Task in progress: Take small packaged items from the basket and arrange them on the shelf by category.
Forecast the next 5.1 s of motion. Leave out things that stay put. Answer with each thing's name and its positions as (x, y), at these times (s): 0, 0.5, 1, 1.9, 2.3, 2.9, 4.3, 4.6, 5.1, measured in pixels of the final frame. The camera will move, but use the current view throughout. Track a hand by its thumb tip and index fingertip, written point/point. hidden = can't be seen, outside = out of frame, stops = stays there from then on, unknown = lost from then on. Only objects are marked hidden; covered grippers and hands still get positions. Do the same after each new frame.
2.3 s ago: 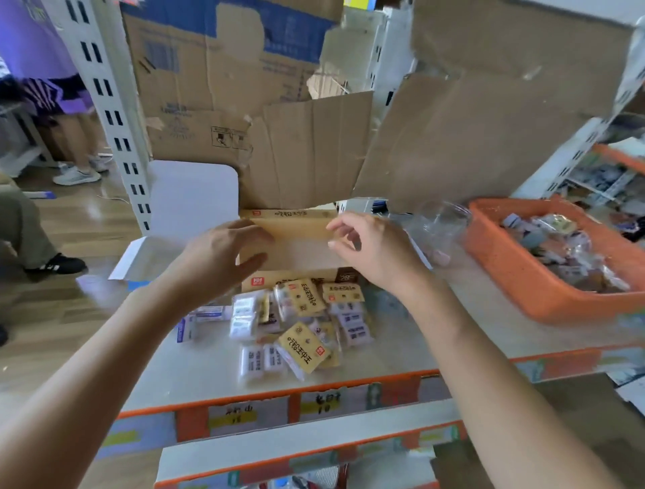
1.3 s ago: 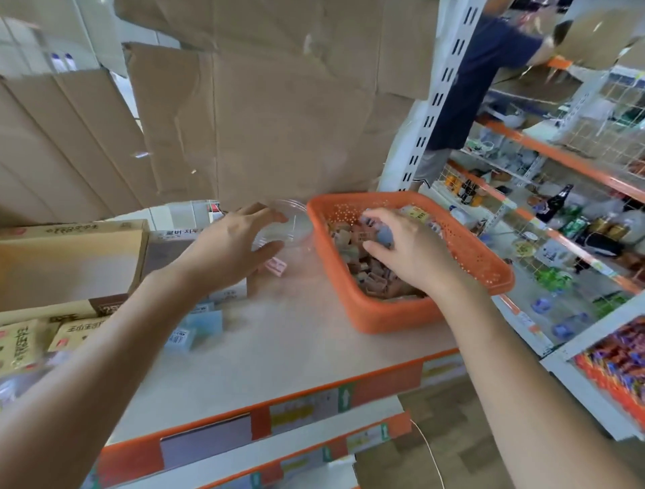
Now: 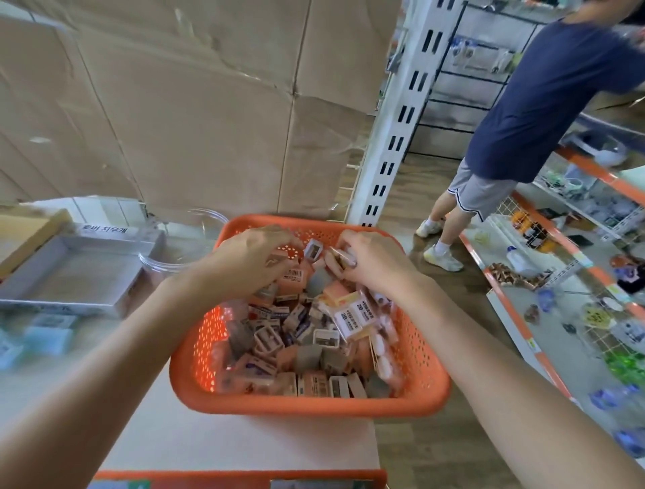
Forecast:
yellow-label eraser pack: (343, 257) (348, 241) (344, 258) (308, 248) (192, 247) (96, 285) outside outside outside
pink erasers: (294, 274) (290, 274) (271, 262) (229, 235) (92, 261) (68, 327) (90, 330) stops
left hand: (295, 259)/(305, 243) (289, 271)/(299, 262) (292, 289)/(311, 262) (229, 230)/(245, 221) (102, 254)/(125, 248) (65, 327)/(86, 324) outside outside outside
right hand: (332, 256)/(340, 247) (350, 238)/(347, 217) (346, 255)/(344, 234) (309, 244)/(303, 227) (197, 248)/(185, 229) (102, 282)/(82, 262) outside outside outside

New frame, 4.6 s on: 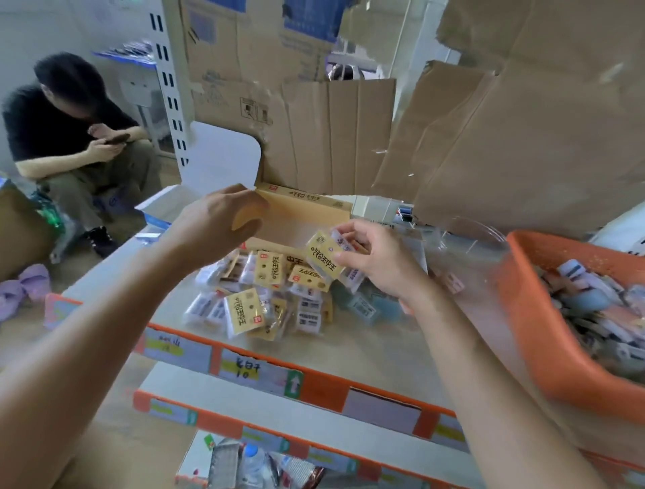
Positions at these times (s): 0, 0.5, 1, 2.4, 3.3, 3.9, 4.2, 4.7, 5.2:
yellow-label eraser pack: (333, 256) (303, 263) (301, 271) stops
left hand: (260, 219)/(267, 206) (246, 209)/(257, 201) (298, 223)/(310, 210) (574, 272)/(563, 252) (615, 288)/(599, 276) (592, 327)/(592, 313) (599, 349)/(574, 326) (592, 352)/(564, 334) (577, 352)/(565, 333)
right hand: (329, 254)/(327, 237) (295, 256)/(293, 240) (374, 243)/(370, 224) outside outside/(618, 314) outside outside outside outside

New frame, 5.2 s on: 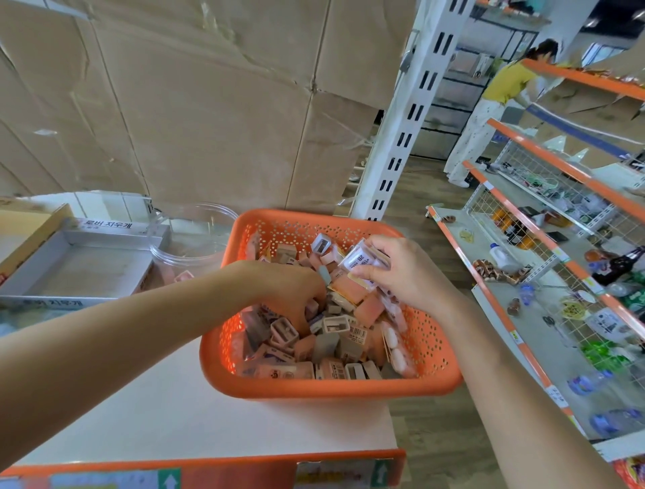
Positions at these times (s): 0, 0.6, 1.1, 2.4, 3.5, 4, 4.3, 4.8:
yellow-label eraser pack: (365, 261) (367, 266) (373, 266) (91, 270) outside outside outside outside
white and blue wrapped eraser: hidden hidden (305, 288) outside outside outside outside outside
left hand: (308, 332)/(310, 313) (310, 327)/(317, 313) (309, 295)/(320, 281) outside outside outside outside outside
right hand: (350, 267)/(384, 267) (351, 272)/(385, 272) (355, 272)/(385, 276) (88, 274)/(96, 250) outside outside outside outside

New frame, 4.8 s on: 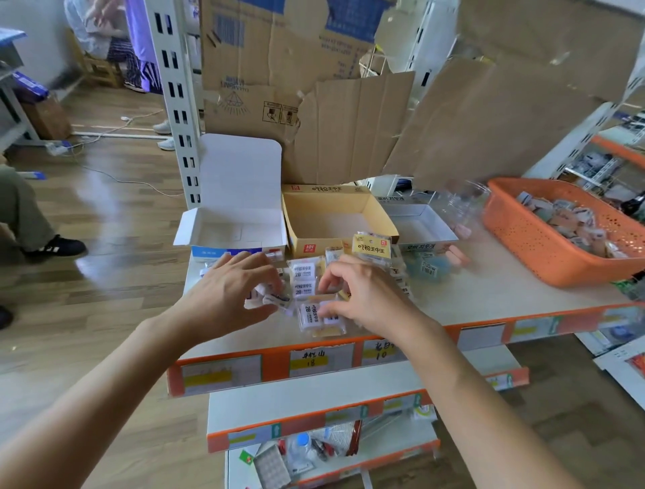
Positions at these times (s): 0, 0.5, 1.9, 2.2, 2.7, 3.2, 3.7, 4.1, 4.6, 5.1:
pink labeled eraser: hidden hidden hidden (571, 222) (568, 222) (566, 223) (580, 222) (584, 208) stops
left hand: (280, 310)/(279, 293) (323, 251)/(332, 225) (516, 208)/(521, 193) (574, 199)/(544, 190) (562, 207)/(558, 196) (557, 207)/(554, 199) (559, 205)/(553, 198) (550, 220)/(548, 208) (524, 237)/(530, 233) (534, 236)/(537, 230)
right hand: (313, 310)/(320, 292) (396, 242)/(388, 225) (571, 212)/(560, 192) (582, 211)/(573, 190) (560, 220)/(560, 214) (558, 232)/(546, 215) (572, 229)/(559, 215) (575, 216)/(561, 202) (572, 219)/(560, 205) (570, 219)/(558, 205)

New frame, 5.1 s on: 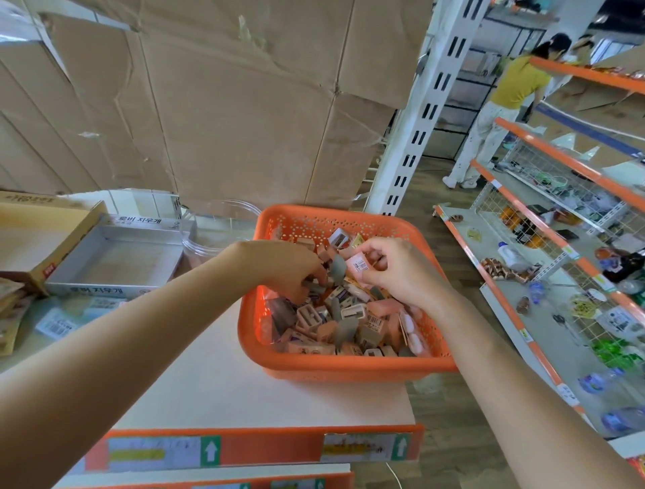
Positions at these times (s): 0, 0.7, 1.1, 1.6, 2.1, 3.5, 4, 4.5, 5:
pink labeled eraser: (360, 265) (366, 251) (319, 250) (152, 257) (115, 297) stops
blue and pink erasers: hidden (319, 248) (232, 221) (79, 257) (64, 299) (54, 306) stops
left hand: (306, 293)/(330, 284) (319, 246)/(328, 226) (229, 224)/(241, 198) (81, 256)/(91, 237) (67, 293)/(88, 275) (299, 240)/(305, 219) (298, 301)/(327, 283) (305, 306)/(321, 283) (307, 305)/(325, 280)
right hand: (356, 275)/(348, 252) (363, 260)/(360, 235) (312, 256)/(306, 237) (138, 265)/(138, 251) (109, 294)/(113, 286) (349, 245)/(343, 228) (349, 263)/(340, 250) (353, 263)/(345, 251) (354, 265)/(345, 253)

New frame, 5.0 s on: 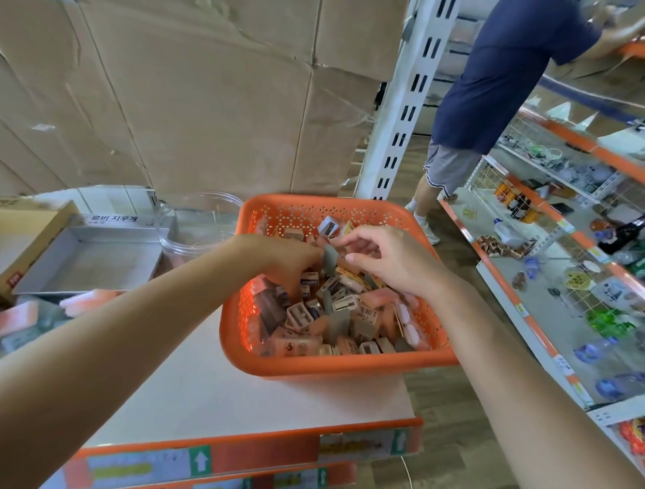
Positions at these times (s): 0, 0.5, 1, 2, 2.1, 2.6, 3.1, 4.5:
bunch of white and blue erasers: hidden (312, 270) (311, 225) (306, 245) (307, 242) (233, 214) (77, 234) outside
yellow-label eraser pack: (350, 279) (350, 279) (350, 279) (350, 270) (348, 261) (309, 241) (190, 233) outside
left hand: (297, 299)/(316, 272) (307, 290)/(332, 267) (324, 243)/(334, 220) (322, 264)/(326, 245) (321, 261)/(327, 244) (256, 231)/(260, 208) (109, 250)/(111, 228) outside
right hand: (345, 256)/(334, 243) (346, 255)/(336, 242) (355, 250)/(347, 235) (347, 267)/(360, 273) (349, 258)/(357, 265) (317, 233)/(310, 234) (199, 216)/(189, 215) outside

